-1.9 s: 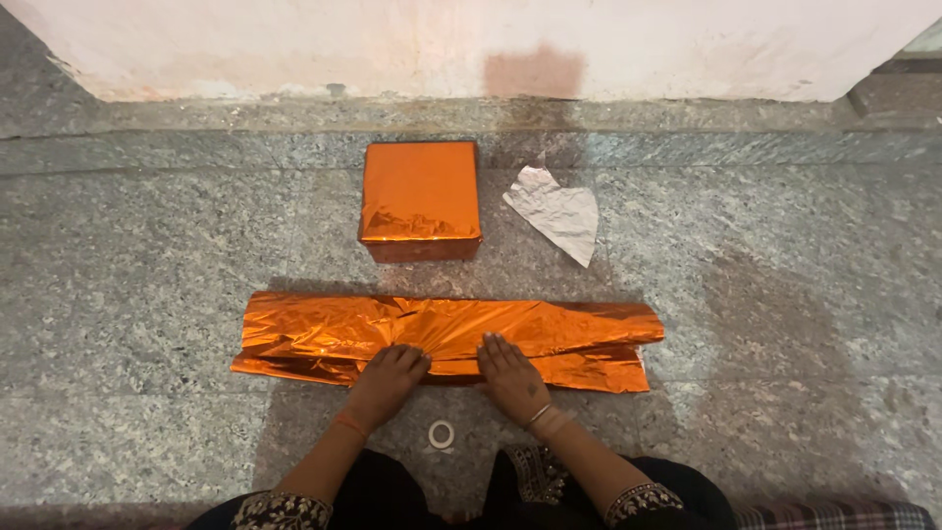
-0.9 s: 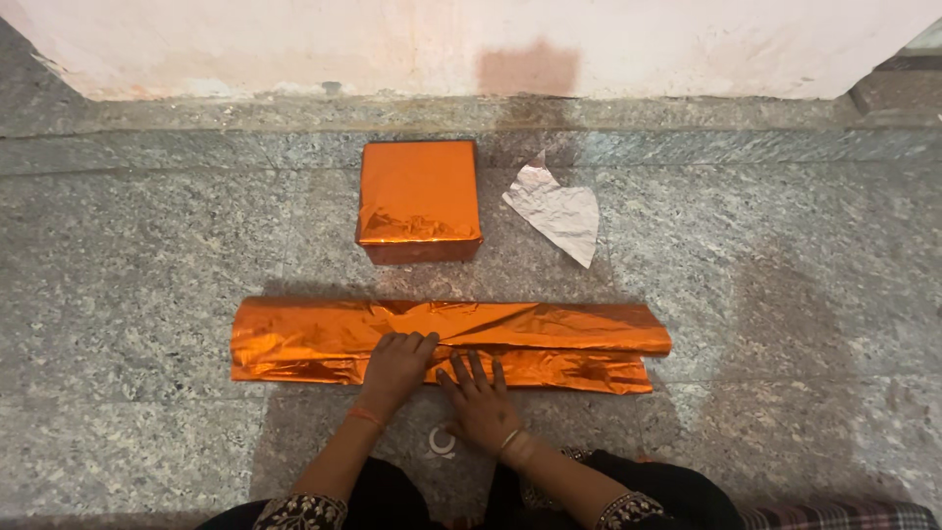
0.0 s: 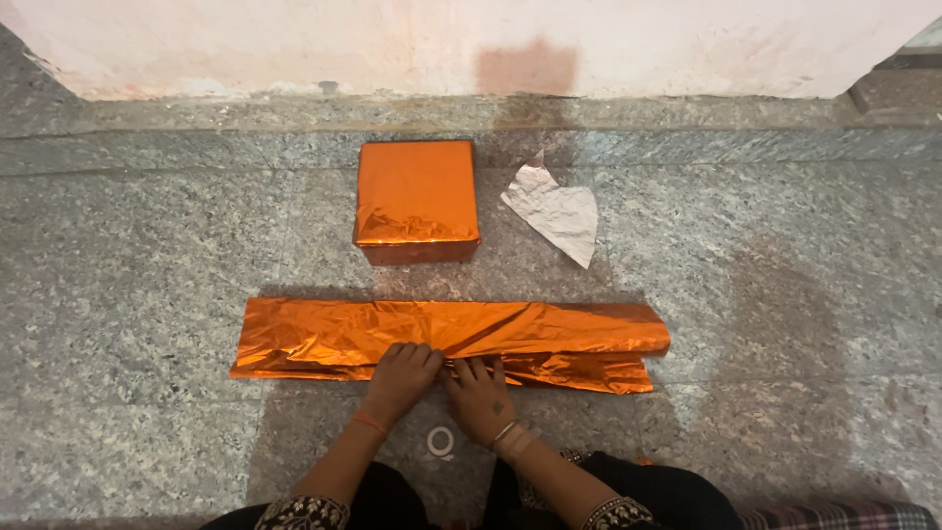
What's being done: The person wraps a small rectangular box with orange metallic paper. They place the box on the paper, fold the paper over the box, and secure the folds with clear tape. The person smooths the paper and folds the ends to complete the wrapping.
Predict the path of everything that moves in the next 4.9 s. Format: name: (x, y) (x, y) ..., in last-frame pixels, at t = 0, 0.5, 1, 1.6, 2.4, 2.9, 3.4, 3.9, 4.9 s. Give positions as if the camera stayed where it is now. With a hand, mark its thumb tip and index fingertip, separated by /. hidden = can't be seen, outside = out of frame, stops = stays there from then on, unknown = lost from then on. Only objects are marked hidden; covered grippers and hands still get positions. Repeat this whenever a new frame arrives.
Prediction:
right hand: (452, 401)/(440, 363) (452, 404)/(451, 362) (459, 407)/(452, 355) (454, 410)/(458, 355) (484, 404)/(509, 352) (485, 383)/(517, 341) (548, 370)/(559, 360) (518, 360)/(517, 337) (522, 362)/(521, 356)

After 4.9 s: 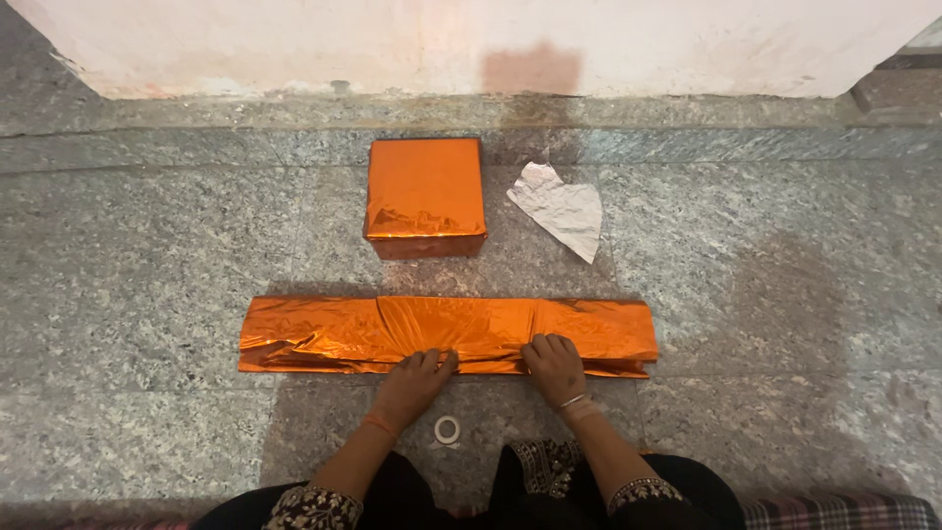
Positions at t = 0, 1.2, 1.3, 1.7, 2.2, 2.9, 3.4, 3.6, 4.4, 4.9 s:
left hand: (434, 376)/(450, 350) (443, 377)/(448, 355) (443, 379)/(450, 356) (448, 379)/(449, 365) (447, 380)/(450, 361) (446, 380)/(449, 357) (355, 370)/(357, 366) (279, 372)/(280, 371) (283, 350)/(261, 346) (390, 343)/(398, 310)
right hand: (529, 359)/(528, 353) (522, 371)/(520, 357) (521, 369)/(521, 357) (480, 367)/(475, 325) (459, 371)/(458, 333) (448, 387)/(455, 341) (444, 404)/(451, 352) (444, 410)/(450, 351) stops

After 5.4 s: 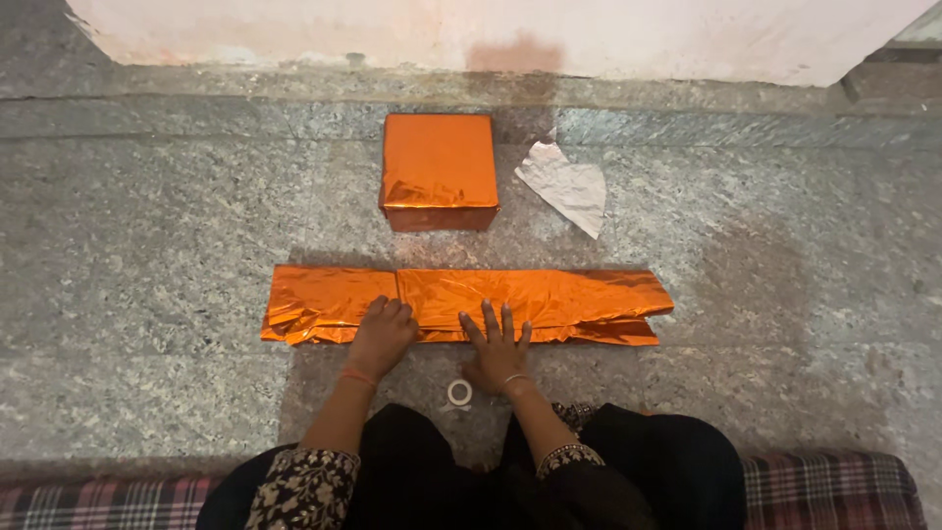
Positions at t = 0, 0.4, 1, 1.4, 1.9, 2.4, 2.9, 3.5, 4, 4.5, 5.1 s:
left hand: (410, 333)/(407, 329) (401, 330)/(400, 328) (435, 346)/(439, 330) (435, 345)/(438, 334) (435, 344)/(437, 332) (436, 345)/(441, 329) (438, 342)/(445, 324) stops
right hand: (462, 371)/(463, 314) (462, 372)/(464, 315) (464, 371)/(465, 314) (463, 371)/(465, 313) (463, 370)/(464, 313) (462, 369)/(465, 312) (462, 368)/(465, 312) (501, 375)/(479, 329) (478, 357)/(465, 314) (468, 365)/(456, 316) (486, 340)/(468, 309)

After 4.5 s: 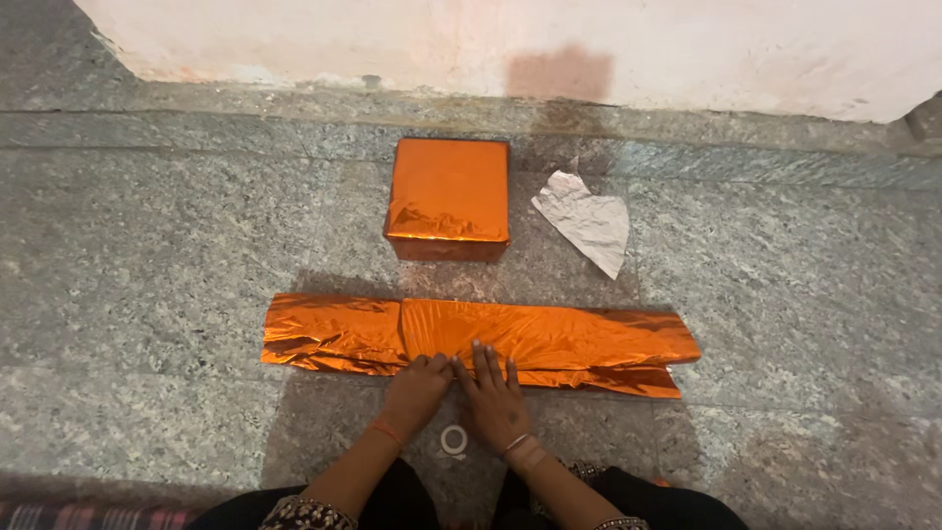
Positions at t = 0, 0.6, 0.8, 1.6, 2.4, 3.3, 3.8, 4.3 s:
left hand: (440, 382)/(447, 368) (439, 382)/(450, 364) (441, 381)/(453, 357) (444, 383)/(452, 360) (446, 378)/(451, 358) (441, 367)/(441, 329) (370, 348)/(385, 334) (287, 318)/(285, 327)
right hand: (465, 407)/(456, 355) (487, 382)/(470, 348) (489, 382)/(471, 352) (486, 378)/(473, 346) (462, 369)/(460, 333) (450, 365)/(448, 326) (445, 368)/(425, 334) (440, 381)/(426, 335)

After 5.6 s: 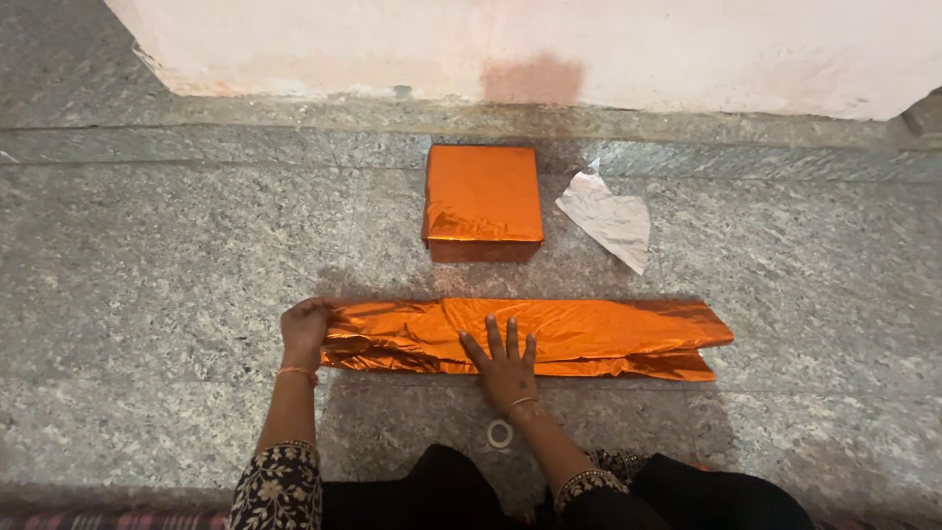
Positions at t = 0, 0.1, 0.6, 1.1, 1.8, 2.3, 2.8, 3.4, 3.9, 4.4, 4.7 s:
left hand: (326, 310)/(334, 299) (330, 309)/(339, 301) (331, 297)/(329, 292) (328, 304)/(332, 292) (399, 316)/(386, 303) (435, 358)/(436, 355) (433, 373)/(432, 360) (442, 375)/(442, 366) (445, 370)/(450, 362) stops
right hand: (479, 379)/(464, 332) (479, 379)/(463, 332) (478, 377)/(464, 331) (478, 378)/(464, 331) (479, 377)/(464, 331) (479, 378)/(464, 331) (480, 378)/(464, 332) (479, 379)/(465, 332) (481, 376)/(466, 330) (474, 379)/(465, 328) (458, 381)/(465, 329)

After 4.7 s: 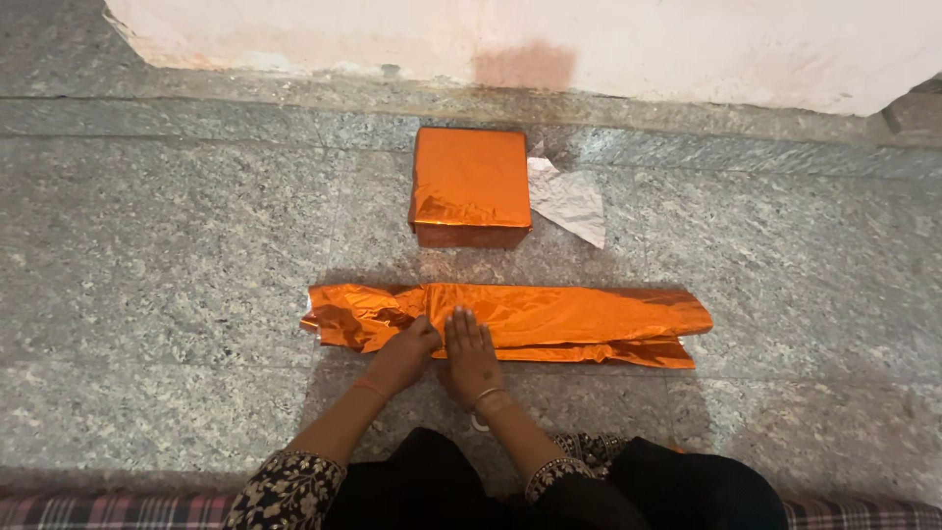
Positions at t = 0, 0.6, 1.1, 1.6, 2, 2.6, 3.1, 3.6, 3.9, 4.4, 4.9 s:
left hand: (430, 352)/(438, 346) (426, 356)/(432, 346) (413, 351)/(421, 335) (391, 341)/(397, 339) (418, 359)/(420, 344) (415, 355)/(417, 341) (414, 359)/(416, 341) (409, 339)/(415, 334) (406, 335)/(410, 331) (410, 329)/(411, 327) (406, 339)/(413, 331)
right hand: (442, 369)/(450, 317) (440, 349)/(437, 309) (446, 352)/(424, 320) (446, 354)/(423, 325) (445, 357)/(422, 324) (444, 356)/(419, 324) (443, 359)/(421, 324) (444, 359)/(424, 323) (444, 359)/(422, 323) (441, 361)/(427, 319) (434, 377)/(423, 332)

